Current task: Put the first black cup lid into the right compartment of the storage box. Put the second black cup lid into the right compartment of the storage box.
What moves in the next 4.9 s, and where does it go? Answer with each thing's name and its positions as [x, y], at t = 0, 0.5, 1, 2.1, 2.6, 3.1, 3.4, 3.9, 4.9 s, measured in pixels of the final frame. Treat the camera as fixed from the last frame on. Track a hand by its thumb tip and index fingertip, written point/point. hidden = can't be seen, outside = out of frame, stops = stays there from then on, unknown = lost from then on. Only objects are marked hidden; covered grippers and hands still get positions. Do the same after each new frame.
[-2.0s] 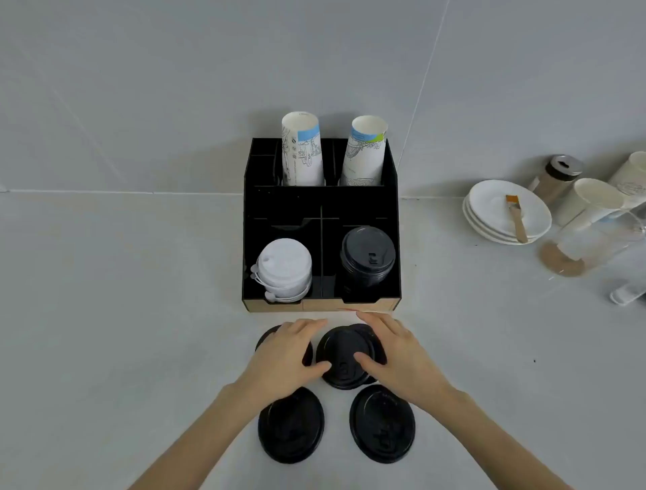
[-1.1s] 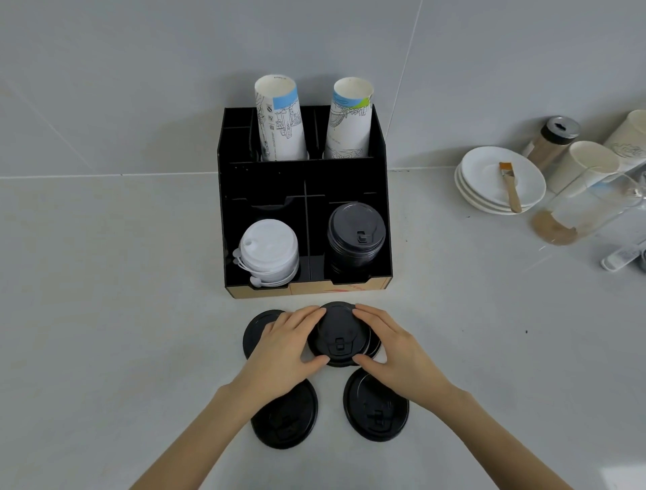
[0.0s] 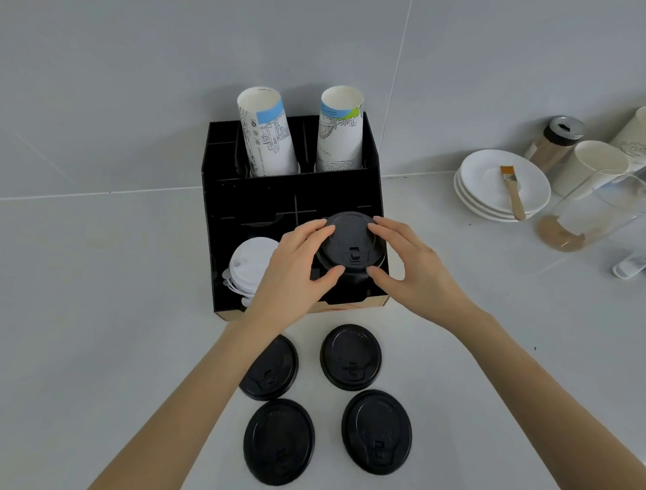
black plastic cup lid: [351, 357] [351, 357] [351, 357] [351, 357] [350, 357] [350, 352] [355, 327] [357, 269] [350, 243]
left hand: [341, 262]/[334, 219] [343, 258]/[336, 220] [342, 258]/[336, 220] [329, 330]/[327, 291] [338, 369]/[335, 320] [340, 365]/[333, 314] [341, 347]/[334, 293] [343, 288]/[332, 238] [338, 262]/[326, 220]
right hand: [370, 264]/[369, 222] [366, 261]/[368, 223] [363, 268]/[368, 233] [375, 336]/[371, 295] [370, 373]/[364, 329] [371, 366]/[366, 322] [375, 350]/[372, 301] [376, 289]/[376, 242] [365, 260]/[366, 223]

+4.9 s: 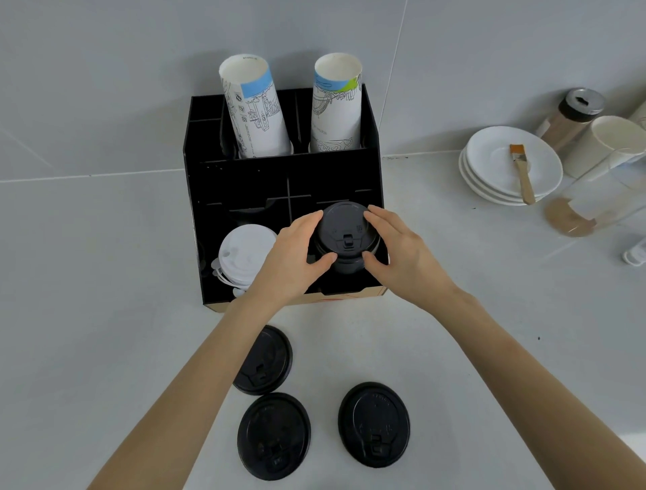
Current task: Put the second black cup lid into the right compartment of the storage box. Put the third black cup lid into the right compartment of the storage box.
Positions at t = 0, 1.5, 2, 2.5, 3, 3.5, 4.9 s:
black plastic cup lid: [347, 230] [347, 216] [347, 216] [347, 216] [347, 216] hidden hidden
black plastic cup lid: [373, 424] [374, 428] [372, 423] [363, 360] [356, 268] [349, 221] [347, 226]
left hand: [335, 252]/[321, 206] [357, 448]/[355, 381] [359, 444]/[358, 380] [353, 383]/[345, 319] [339, 288]/[332, 233] [334, 242]/[324, 197] [295, 269]/[285, 226]
right hand: [363, 250]/[365, 209] [386, 457]/[383, 391] [387, 449]/[383, 388] [383, 389]/[380, 331] [377, 289]/[374, 233] [368, 238]/[363, 193] [329, 273]/[317, 225]

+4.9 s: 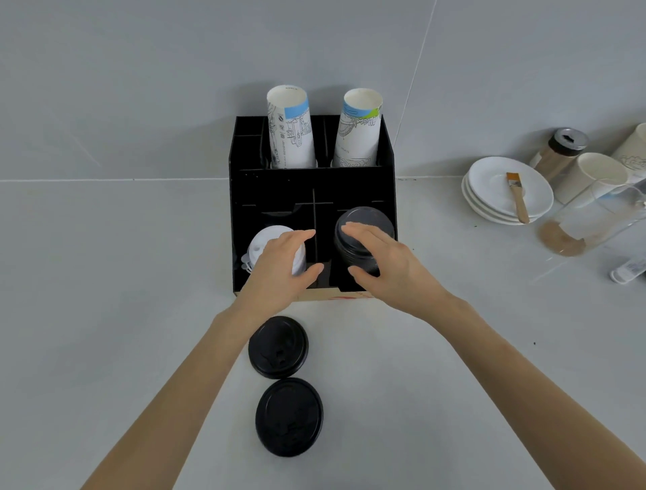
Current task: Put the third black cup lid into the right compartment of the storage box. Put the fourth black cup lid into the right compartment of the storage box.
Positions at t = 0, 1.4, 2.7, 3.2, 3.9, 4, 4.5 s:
black plastic cup lid: [279, 347] [276, 346] [349, 257] [366, 224] [366, 227] stops
left hand: [321, 260]/[313, 223] [272, 371]/[259, 321] [338, 273]/[329, 227] [357, 243]/[348, 202] [358, 243]/[348, 204] stops
right hand: [350, 264]/[342, 223] [294, 356]/[284, 318] [371, 274]/[371, 230] [383, 243]/[386, 205] [381, 246]/[381, 216] stops

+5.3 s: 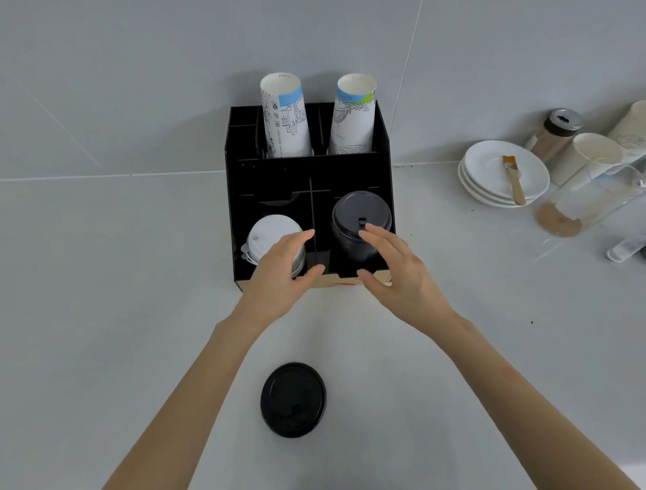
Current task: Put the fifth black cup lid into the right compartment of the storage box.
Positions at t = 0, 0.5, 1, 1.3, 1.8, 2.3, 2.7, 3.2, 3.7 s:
black plastic cup lid: [294, 400] [294, 400] [294, 400] [290, 399] [302, 368] [331, 295] [350, 248] [360, 202] [362, 211]
left hand: [319, 263]/[312, 226] [271, 351]/[262, 312] [269, 428]/[262, 367] [272, 435]/[267, 368] [290, 391]/[281, 337] [318, 316]/[310, 265] [337, 266]/[331, 218] [352, 221]/[342, 175] [356, 223]/[347, 184]
right hand: [358, 271]/[358, 232] [326, 356]/[318, 313] [314, 402]/[302, 355] [310, 406]/[298, 359] [322, 379]/[316, 331] [352, 315]/[348, 266] [374, 262]/[370, 217] [382, 217]/[380, 175] [380, 223]/[378, 187]

